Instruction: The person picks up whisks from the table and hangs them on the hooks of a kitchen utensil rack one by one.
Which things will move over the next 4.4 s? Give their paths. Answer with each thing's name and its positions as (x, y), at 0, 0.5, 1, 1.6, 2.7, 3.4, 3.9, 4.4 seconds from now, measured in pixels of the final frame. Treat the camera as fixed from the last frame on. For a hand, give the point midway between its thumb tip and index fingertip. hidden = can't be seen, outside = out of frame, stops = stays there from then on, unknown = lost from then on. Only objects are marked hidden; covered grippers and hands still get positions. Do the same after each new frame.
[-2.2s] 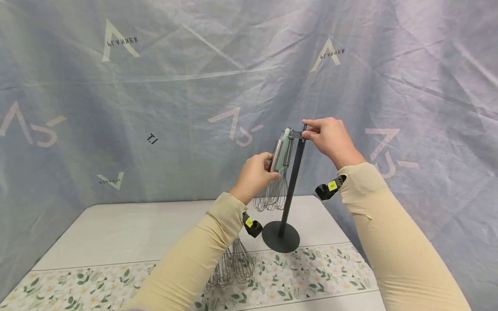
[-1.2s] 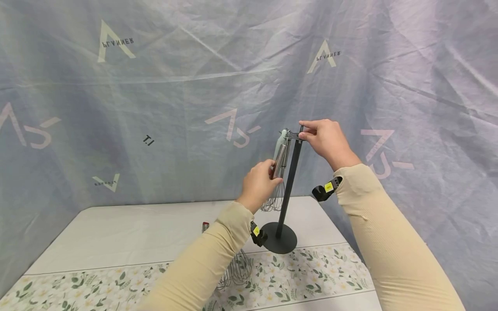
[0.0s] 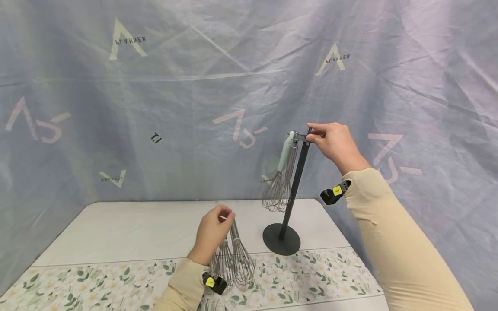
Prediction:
red-capped steel whisk: (213, 262) (213, 262) (213, 262) (213, 262) (208, 254) (206, 254) (204, 251) (200, 247)
left hand: (234, 214) (194, 217) (190, 220) (202, 229) (210, 236) (207, 237) (206, 236) (203, 232)

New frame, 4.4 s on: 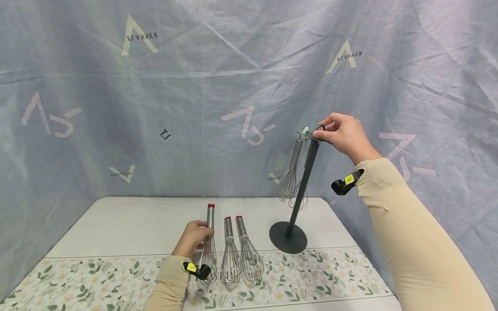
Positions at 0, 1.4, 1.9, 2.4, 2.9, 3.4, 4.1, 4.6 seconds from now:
red-capped steel whisk: (209, 244) (211, 237) (212, 231) (213, 222) (214, 216) (215, 215) (221, 209) (231, 194)
left hand: (211, 228) (212, 221) (214, 216) (215, 207) (216, 203) (217, 203) (223, 196) (234, 183)

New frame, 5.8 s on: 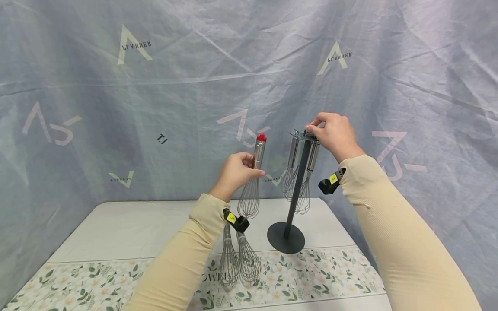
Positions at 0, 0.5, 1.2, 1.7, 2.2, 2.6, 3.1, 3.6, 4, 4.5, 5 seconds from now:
red-capped steel whisk: (254, 176) (268, 175) (281, 175) (287, 178) (290, 179) (287, 175) stops
left hand: (261, 167) (276, 168) (287, 172) (293, 173) (293, 177) (285, 193) (254, 213) (224, 222) (214, 218) (211, 218) (212, 224)

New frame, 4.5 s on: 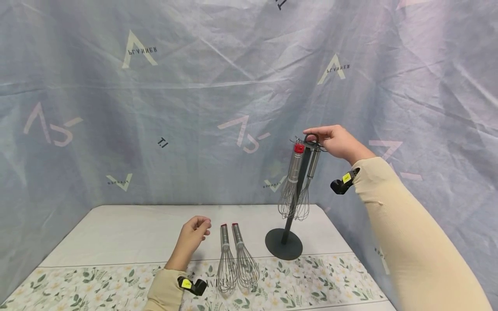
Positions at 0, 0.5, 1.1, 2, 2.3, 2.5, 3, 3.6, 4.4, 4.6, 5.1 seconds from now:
red-capped steel whisk: (226, 257) (226, 257) (226, 257) (220, 253) (221, 251) (221, 249) (217, 239) (215, 223) (226, 203) (231, 198) (243, 185)
left hand: (210, 222) (210, 228) (220, 242) (226, 243) (227, 245) (226, 246) (224, 238) (221, 225) (230, 200) (234, 196) (244, 184)

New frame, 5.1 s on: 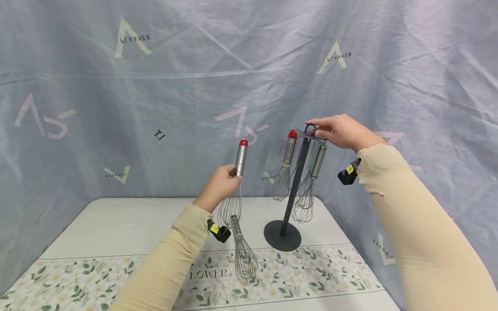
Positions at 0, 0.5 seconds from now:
red-capped steel whisk: (236, 182) (254, 174)
left hand: (242, 177) (261, 167)

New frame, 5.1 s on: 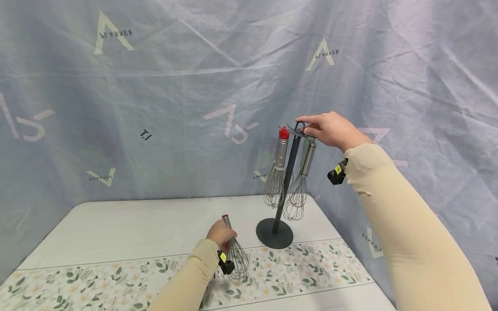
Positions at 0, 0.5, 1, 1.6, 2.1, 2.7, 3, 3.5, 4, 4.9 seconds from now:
red-capped steel whisk: (233, 247) (228, 248) (223, 245) (228, 224) (235, 206) (246, 190) (256, 182) (268, 177) (274, 178) (280, 178)
left hand: (233, 235) (229, 234) (225, 231) (230, 207) (238, 188) (249, 173) (261, 167) (275, 164) (281, 168) (280, 193)

